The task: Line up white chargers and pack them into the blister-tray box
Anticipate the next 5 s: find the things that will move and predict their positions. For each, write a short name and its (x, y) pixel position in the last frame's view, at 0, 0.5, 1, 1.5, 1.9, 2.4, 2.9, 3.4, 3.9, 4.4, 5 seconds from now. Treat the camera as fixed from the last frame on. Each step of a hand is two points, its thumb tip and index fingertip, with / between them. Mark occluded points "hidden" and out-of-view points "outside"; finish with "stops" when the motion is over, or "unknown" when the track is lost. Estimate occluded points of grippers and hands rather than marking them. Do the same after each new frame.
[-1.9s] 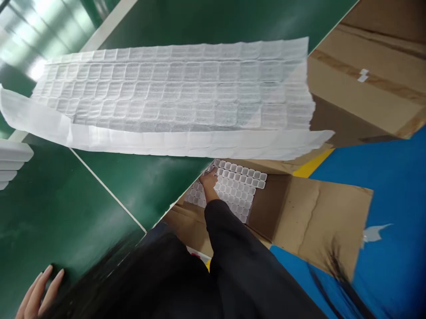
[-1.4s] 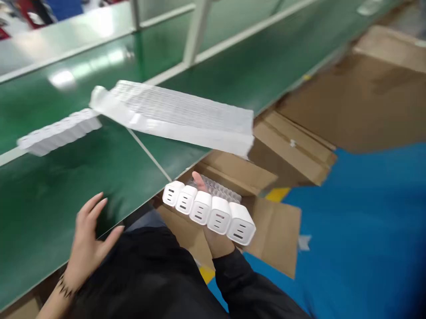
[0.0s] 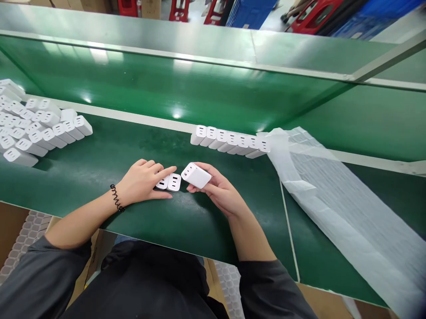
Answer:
white USB charger: hidden hidden (138, 171) (135, 169) (132, 168) (128, 166) (128, 166) (128, 166) (128, 166) (128, 166) (131, 173)
white USB charger: hidden (151, 179) (150, 177) (150, 180) (148, 179) (146, 177) (143, 176) (142, 175) (148, 175) (153, 180) (150, 179)
white USB charger: (196, 175) (196, 175) (196, 184) (190, 185) (190, 183) (191, 184) (189, 184) (191, 187) (190, 189) (187, 190) (186, 189)
left hand: (172, 195)/(173, 169) (163, 195)/(164, 171) (144, 186)/(150, 164) (162, 194)/(162, 168) (161, 188)/(168, 177) (153, 187)/(166, 185) (152, 181)/(164, 162) (143, 180)/(151, 169) (145, 182)/(157, 171) (163, 189)/(174, 172) (132, 184)/(146, 162)
right hand: (196, 181)/(192, 166) (192, 182)/(192, 169) (194, 189)/(190, 178) (193, 187)/(184, 180) (194, 186)/(184, 173) (194, 186)/(183, 175) (195, 189)/(181, 173) (196, 198)/(188, 179) (192, 200)/(184, 181) (185, 201)/(184, 182) (185, 201)/(180, 178)

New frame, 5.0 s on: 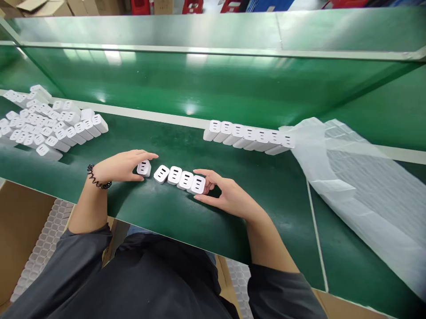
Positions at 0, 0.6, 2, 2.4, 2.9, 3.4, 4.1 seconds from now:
white USB charger: (144, 167) hidden (157, 171) (158, 172) (168, 178) (165, 180) (160, 171)
white USB charger: (161, 174) (163, 176) (168, 176) (168, 177) (178, 182) stops
white USB charger: (174, 175) (175, 175) (180, 178) (180, 179) (185, 162) stops
white USB charger: (186, 180) (186, 180) (192, 181) (192, 182) (193, 185) (200, 185) (200, 183)
white USB charger: (198, 184) (198, 183) (205, 184) (205, 184) (205, 188) (214, 190) (215, 188)
left hand: (144, 178)/(157, 157) (170, 190)/(181, 164) (155, 186)/(170, 154) (157, 183)/(168, 168) (171, 187)/(175, 175) (159, 191)/(172, 170) (154, 183)/(164, 163)
right hand: (196, 196)/(192, 173) (192, 194)/(192, 170) (195, 193)/(192, 161) (194, 191)/(192, 163) (196, 186)/(190, 173) (204, 180)/(196, 173) (206, 179)/(197, 171)

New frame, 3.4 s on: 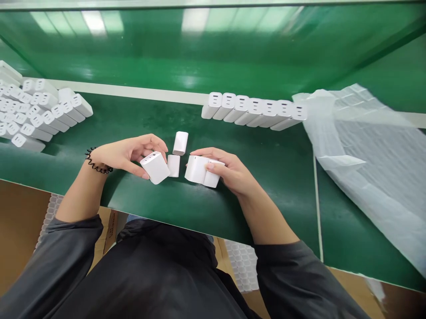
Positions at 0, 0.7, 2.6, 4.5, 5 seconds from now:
white USB charger: (155, 167) (148, 158) (158, 139) stops
left hand: (150, 179)/(164, 155) (144, 171)/(155, 147) (157, 148)/(169, 132) (157, 147)/(163, 125) (158, 147)/(164, 123)

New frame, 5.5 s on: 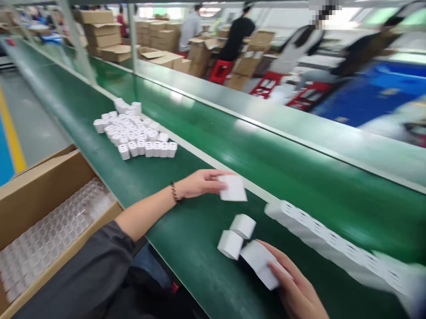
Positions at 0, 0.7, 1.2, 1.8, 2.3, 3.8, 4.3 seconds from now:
white USB charger: (232, 188) (215, 200) (224, 214) (215, 208) (212, 208) (212, 208) hidden
white USB charger: (230, 245) (230, 245) (230, 245) (230, 245) (230, 245) (229, 238) (244, 253)
white USB charger: (243, 227) (243, 227) (243, 227) (243, 227) (244, 221) (232, 218) (226, 223)
white USB charger: hidden (259, 258) (270, 254) (269, 250) (275, 254) (284, 255) (284, 255)
white USB charger: hidden (278, 276) (289, 273) (285, 268) (295, 275) (303, 276) (303, 276)
left hand: (233, 190)/(241, 180) (224, 197)/(242, 189) (229, 224)/(249, 209) (240, 216)/(241, 204) (258, 219)/(249, 206) (233, 229)/(248, 218) (227, 233)/(240, 224)

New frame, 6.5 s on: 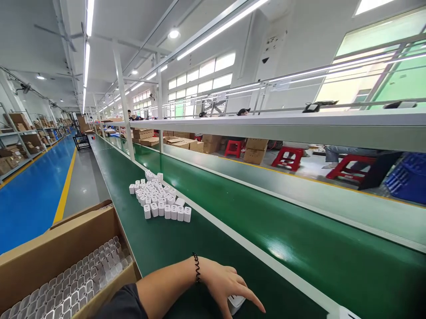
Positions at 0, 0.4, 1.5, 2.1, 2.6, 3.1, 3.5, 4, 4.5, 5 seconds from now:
white USB charger: (239, 311) (239, 311) (239, 311) (239, 311) (239, 311) outside outside (229, 315) outside outside
white USB charger: (236, 301) outside hidden outside outside outside outside outside outside outside
left hand: outside/(263, 310) outside unknown

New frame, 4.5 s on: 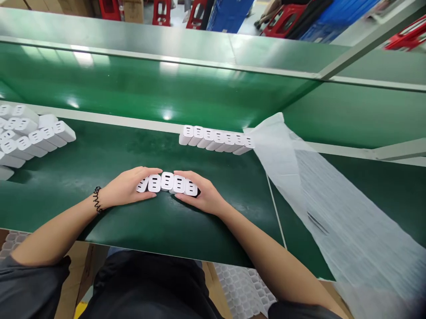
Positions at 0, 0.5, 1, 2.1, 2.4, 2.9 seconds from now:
white USB charger: (142, 184) (142, 188) (143, 188) (144, 186) (139, 178) (145, 146)
white USB charger: (179, 184) (179, 186) (180, 186) (169, 141) stops
left hand: (155, 194)/(160, 172) (160, 196)/(166, 172) (160, 197)/(165, 168) (149, 202)/(158, 171) (139, 184)/(146, 165) (145, 155)/(134, 127)
right hand: (177, 195)/(174, 174) (177, 198)/(176, 174) (177, 199)/(176, 187) (168, 181)/(165, 165) (168, 193)/(166, 173) (166, 194)/(165, 180)

